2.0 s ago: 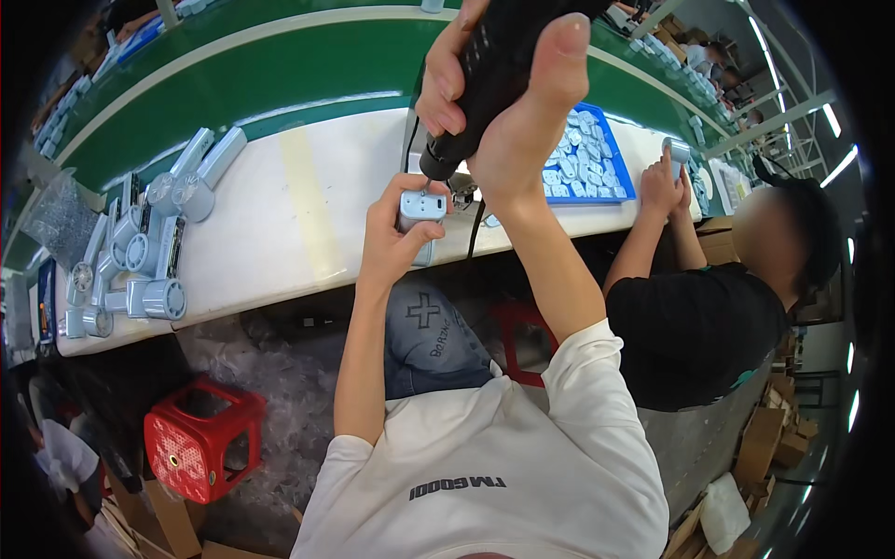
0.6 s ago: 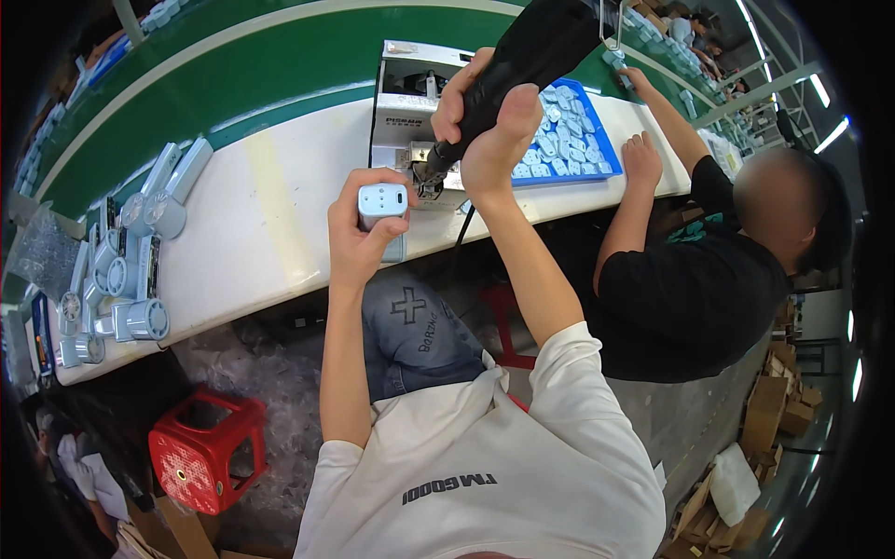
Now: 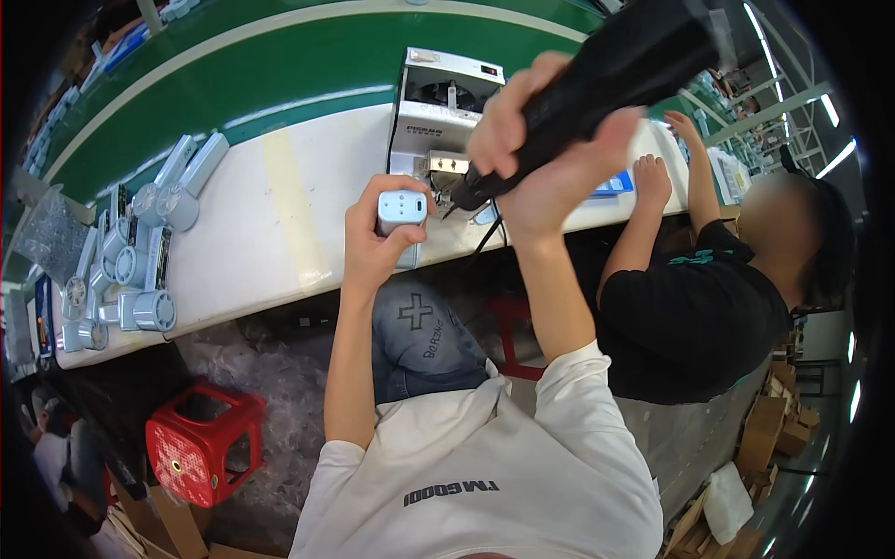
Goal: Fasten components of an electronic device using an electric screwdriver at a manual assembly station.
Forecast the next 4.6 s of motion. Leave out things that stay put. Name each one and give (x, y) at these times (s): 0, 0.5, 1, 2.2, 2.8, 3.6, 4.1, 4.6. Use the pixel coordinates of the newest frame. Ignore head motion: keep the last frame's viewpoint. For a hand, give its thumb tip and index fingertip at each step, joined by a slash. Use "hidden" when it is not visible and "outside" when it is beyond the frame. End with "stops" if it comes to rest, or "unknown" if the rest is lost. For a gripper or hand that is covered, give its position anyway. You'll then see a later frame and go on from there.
black electric screwdriver: (594, 91) (461, 57) (446, 72) (640, 284) (622, 313) (604, 287) (606, 163) (519, 126)
light blue handheld fan: (403, 221) (403, 221) (405, 221) (332, 16) (278, 47) (333, 35) (366, 35) (366, 35)
light blue handheld fan: (196, 176) (196, 176) (196, 176) (196, 176) (196, 176) (196, 176) (196, 164) (350, 254)
left hand: (431, 233)/(418, 193) (437, 228)/(415, 194) (439, 226)/(414, 191) (363, 48)/(350, 32) (341, 39)/(337, 24) (303, 69)/(294, 38) (214, 161)/(201, 139) (354, 236)/(342, 195)
right hand: (662, 125)/(524, 78) outside/(383, 39) outside/(384, 66) (643, 316)/(602, 281) (624, 336)/(596, 311) (597, 325)/(581, 305) (577, 160)/(583, 162) (516, 161)/(533, 145)

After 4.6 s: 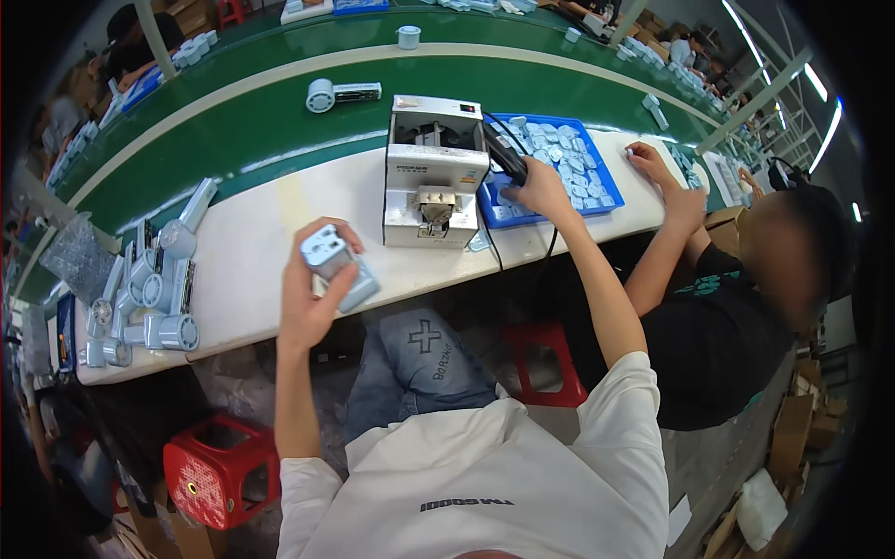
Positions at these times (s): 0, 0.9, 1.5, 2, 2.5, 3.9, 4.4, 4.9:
black electric screwdriver: (506, 158) (485, 321) (494, 101) (475, 129) (407, 96) (510, 97) (480, 106) (514, 92)
light blue handheld fan: (340, 268) (405, 313) (383, 250) (391, 246) stops
small light blue end cap: hidden (414, 301) (385, 234) (395, 233) stops
left hand: (353, 264)/(342, 229) (433, 332)/(433, 285) (398, 238)/(395, 218) (407, 237)/(402, 217) (409, 237)/(402, 216) (415, 245)/(404, 221) stops
right hand: (506, 191)/(521, 175) (456, 333)/(449, 300) (514, 118)/(451, 131) (497, 144)/(439, 154) (503, 22)/(367, 67) (540, 103)/(458, 116) (501, 115)/(444, 129) (612, 76)/(462, 82)

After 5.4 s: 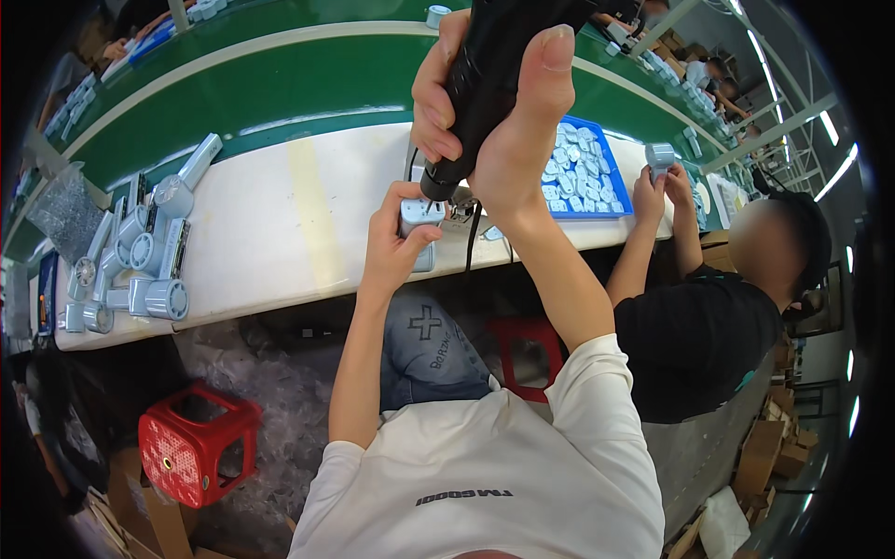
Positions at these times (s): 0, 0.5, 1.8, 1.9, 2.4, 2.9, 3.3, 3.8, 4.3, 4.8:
black electric screwdriver: (489, 77) (477, 83) (527, 228) (516, 219) (517, 208) (601, 162) (536, 124) (605, 186) (524, 217) (588, 108)
light blue handheld fan: (421, 226) (421, 226) (374, 54) (352, 57) (417, 77) stops
light blue handheld fan: (187, 172) (187, 172) (187, 172) (187, 172) (187, 172) (214, 157) (399, 239) (419, 259) (431, 278) (421, 239)
small light blue end cap: (422, 211) (423, 211) (381, 48) (360, 51) hidden hidden hidden hidden hidden hidden
small light blue end cap: hidden hidden hidden hidden hidden hidden hidden hidden (485, 275) (410, 221)
left hand: (442, 229)/(426, 200) (444, 229)/(427, 199) (376, 58)/(386, 25) (357, 66)/(372, 35) (278, 108)/(264, 92) (228, 134)/(215, 114) (414, 238)/(394, 205) (482, 266)/(454, 218) (507, 310)/(490, 247) (424, 226)/(423, 206)
right hand: (586, 10)/(435, 62) (571, 98)/(428, 75) (510, 261)/(487, 214) (500, 253)/(477, 209) (495, 243)/(480, 206) (570, 159)/(578, 165) (526, 154)/(543, 148) (568, 175)/(581, 181) (479, 262)/(499, 244) (617, 131)/(530, 113)

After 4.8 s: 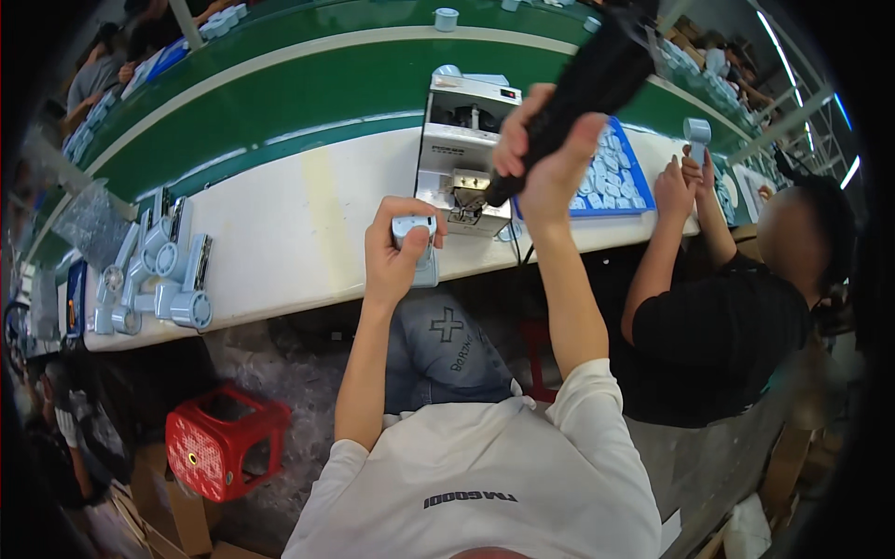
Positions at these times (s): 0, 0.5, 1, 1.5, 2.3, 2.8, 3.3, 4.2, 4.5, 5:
black electric screwdriver: (580, 98) (506, 99) (482, 76) (451, 79) (595, 101) (592, 113) (551, 107) (578, 101) (476, 90) (459, 93)
light blue handheld fan: (417, 245) (431, 232) (429, 239) (431, 236) (434, 233) (436, 234) (440, 233) (438, 235) (433, 235) (430, 236)
small light blue end cap: (413, 226) (427, 220) stops
left hand: (424, 232)/(427, 211) (442, 230)/(438, 208) (443, 244)/(435, 212) (451, 240)/(433, 213) (453, 238)/(444, 209) (446, 245)/(441, 211) (442, 247)/(436, 211) (448, 245)/(440, 211) (450, 238)/(435, 214) (453, 235)/(434, 215)
right hand: (611, 119)/(524, 110) (526, 106)/(465, 127) (573, 37)/(461, 69) (520, 38)/(406, 79) (677, 122)/(544, 83) (641, 130)/(555, 106) (564, 144)/(494, 128) (708, 113)/(536, 60) outside/(431, 70) (548, 25)/(419, 88)

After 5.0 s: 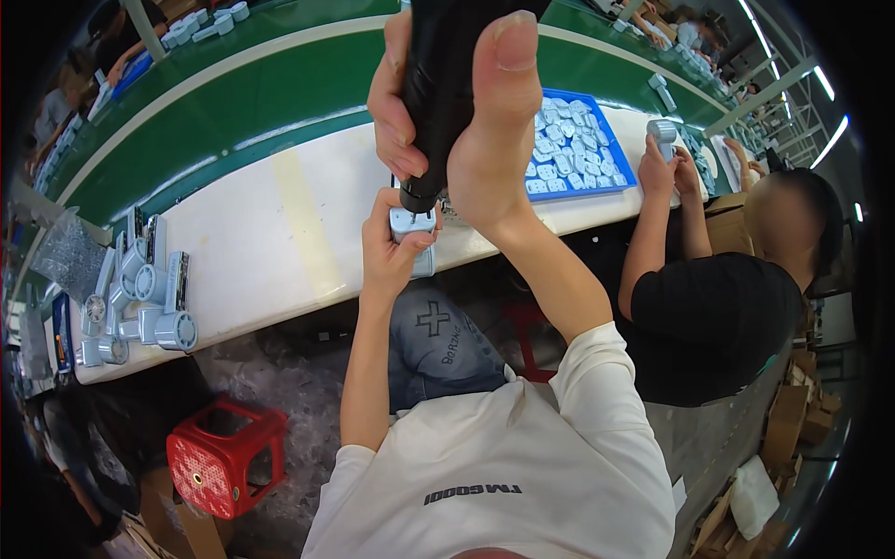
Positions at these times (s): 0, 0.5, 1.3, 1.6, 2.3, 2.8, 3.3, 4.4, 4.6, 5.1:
black electric screwdriver: (445, 84) (437, 85) (512, 175) (475, 158) (482, 165) (488, 165) (571, 135) (582, 123) (550, 165) (446, 216)
light blue handheld fan: (415, 235) (418, 235) (298, 66) (286, 76) (341, 74) stops
light blue handheld fan: (152, 270) (152, 270) (152, 270) (152, 270) (135, 260) (119, 173) (397, 244) (444, 256) (449, 261) (441, 281)
small light blue end cap: (413, 219) (414, 224) (329, 66) (314, 69) hidden hidden hidden hidden hidden hidden
small light blue end cap: hidden hidden hidden hidden hidden hidden hidden (540, 163) (490, 237) (447, 273)
left hand: (436, 229)/(415, 209) (432, 238)/(414, 202) (327, 81)/(326, 48) (306, 85)/(289, 65) (172, 225)/(154, 214) (188, 133)/(160, 95) (407, 241)/(392, 208) (478, 260)/(451, 221) (479, 256)/(445, 216) (480, 315)/(456, 246)
right hand: (552, 8)/(396, 80) (503, 64)/(363, 90) (495, 213)/(472, 185) (451, 210)/(446, 191) (461, 206)/(453, 185) (466, 198)/(461, 182) (551, 151)/(562, 147) (540, 162)/(554, 153) (500, 222)/(506, 200) (450, 279)/(463, 236)

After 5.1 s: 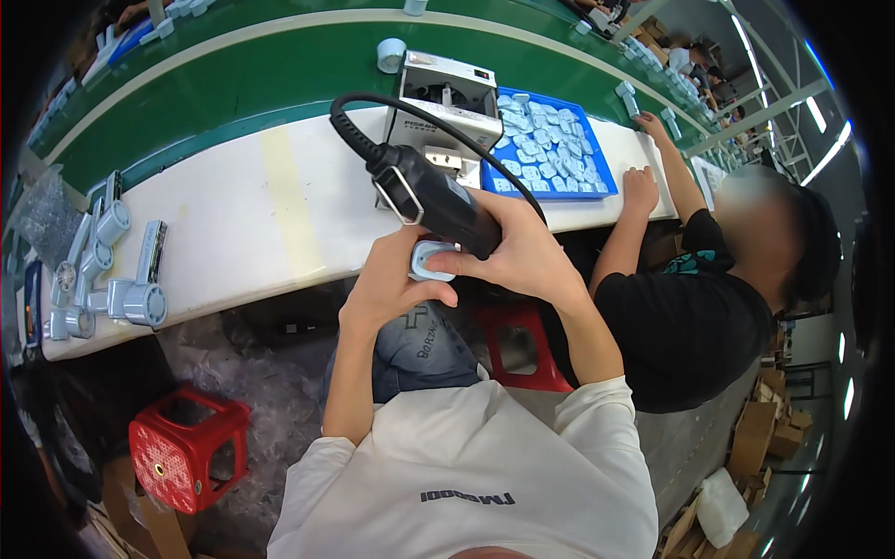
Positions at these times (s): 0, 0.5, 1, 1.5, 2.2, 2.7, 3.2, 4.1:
black electric screwdriver: (438, 200) (529, 140) (522, 79) (576, 77) (440, 73) (443, 85) (546, 78) hidden
light blue handheld fan: (428, 266) (411, 253) (411, 233) (404, 220) (398, 233) stops
small light blue end cap: (434, 259) (408, 247) (395, 229) (399, 213) (399, 222) (402, 224) (399, 221) (398, 216)
left hand: (465, 302)/(443, 233) (440, 256)/(422, 214) (416, 234)/(404, 206) (418, 227)/(403, 192) (423, 244)/(407, 204) (424, 250)/(409, 207) (420, 248)/(410, 204) (421, 239)/(405, 201)
right hand: (438, 262)/(453, 222) (515, 211)/(490, 173) (559, 107)/(471, 89) (657, 104)/(507, 67) (580, 18)/(382, 107) (567, 6)/(391, 97) (635, 86)/(491, 62) unknown

